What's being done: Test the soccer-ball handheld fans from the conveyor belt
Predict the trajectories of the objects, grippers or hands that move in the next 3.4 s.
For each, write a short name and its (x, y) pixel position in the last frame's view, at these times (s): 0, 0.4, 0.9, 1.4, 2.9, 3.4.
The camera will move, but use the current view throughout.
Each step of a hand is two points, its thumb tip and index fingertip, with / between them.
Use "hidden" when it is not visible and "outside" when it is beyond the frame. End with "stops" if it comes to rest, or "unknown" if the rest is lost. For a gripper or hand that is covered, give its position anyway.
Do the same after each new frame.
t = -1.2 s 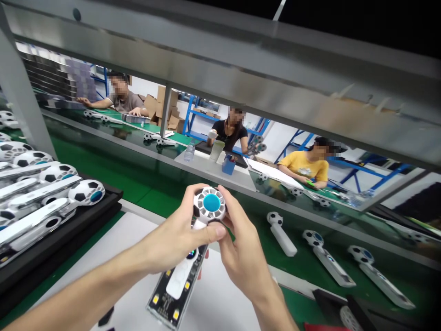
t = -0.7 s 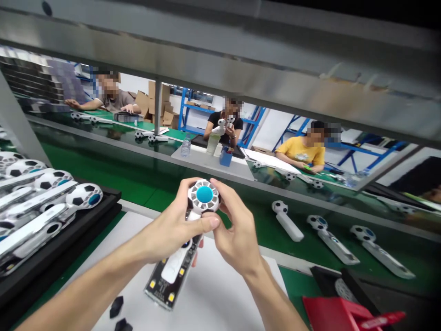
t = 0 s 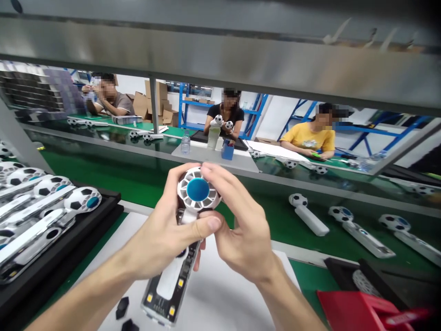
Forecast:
soccer-ball handheld fan: (181, 245) (185, 244) (185, 253) (179, 248) (272, 185) (236, 203)
left hand: (223, 217)/(206, 172) (223, 224)/(204, 166) (227, 233)/(207, 175) (193, 185)/(213, 214) (157, 166)/(157, 160) (170, 174)/(166, 169)
right hand: (212, 207)/(201, 176) (207, 213)/(214, 164) (204, 220)/(213, 174) (212, 196)/(207, 170) (236, 179)/(244, 177) (234, 195)/(238, 192)

